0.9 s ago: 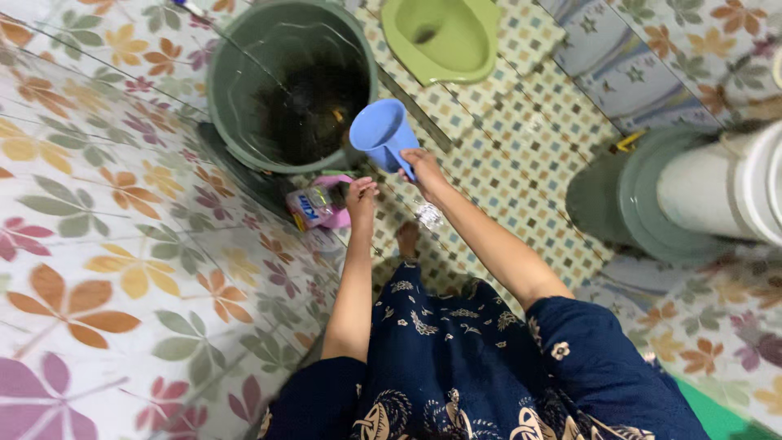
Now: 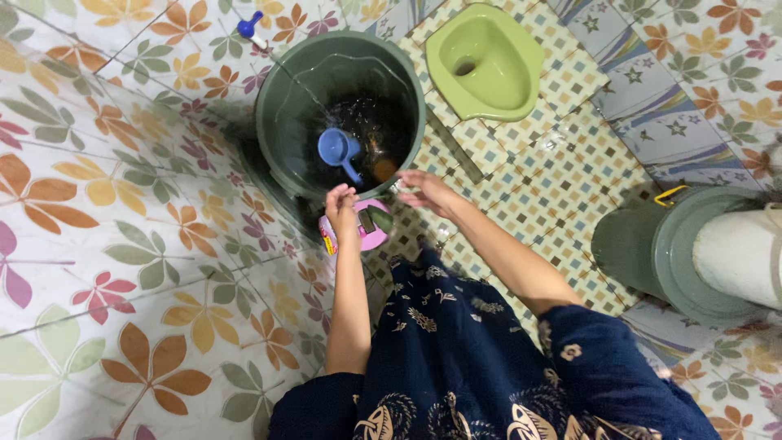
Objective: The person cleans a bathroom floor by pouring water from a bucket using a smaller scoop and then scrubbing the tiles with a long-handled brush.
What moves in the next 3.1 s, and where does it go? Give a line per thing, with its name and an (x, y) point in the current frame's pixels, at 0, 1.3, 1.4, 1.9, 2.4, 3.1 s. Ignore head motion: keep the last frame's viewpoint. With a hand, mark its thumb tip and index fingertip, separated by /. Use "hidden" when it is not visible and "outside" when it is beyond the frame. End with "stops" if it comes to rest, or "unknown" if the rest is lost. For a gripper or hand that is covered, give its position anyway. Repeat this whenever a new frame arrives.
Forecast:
left hand: (350, 193)/(345, 185) (573, 234)/(596, 202) (574, 234)/(598, 201) (578, 231)/(620, 191) (592, 249)/(628, 211) (605, 262)/(587, 264)
right hand: (406, 182)/(398, 175) (607, 247)/(608, 229) (606, 249)/(608, 235) (587, 251)/(624, 215) (596, 263)/(628, 221) (630, 268)/(635, 265)

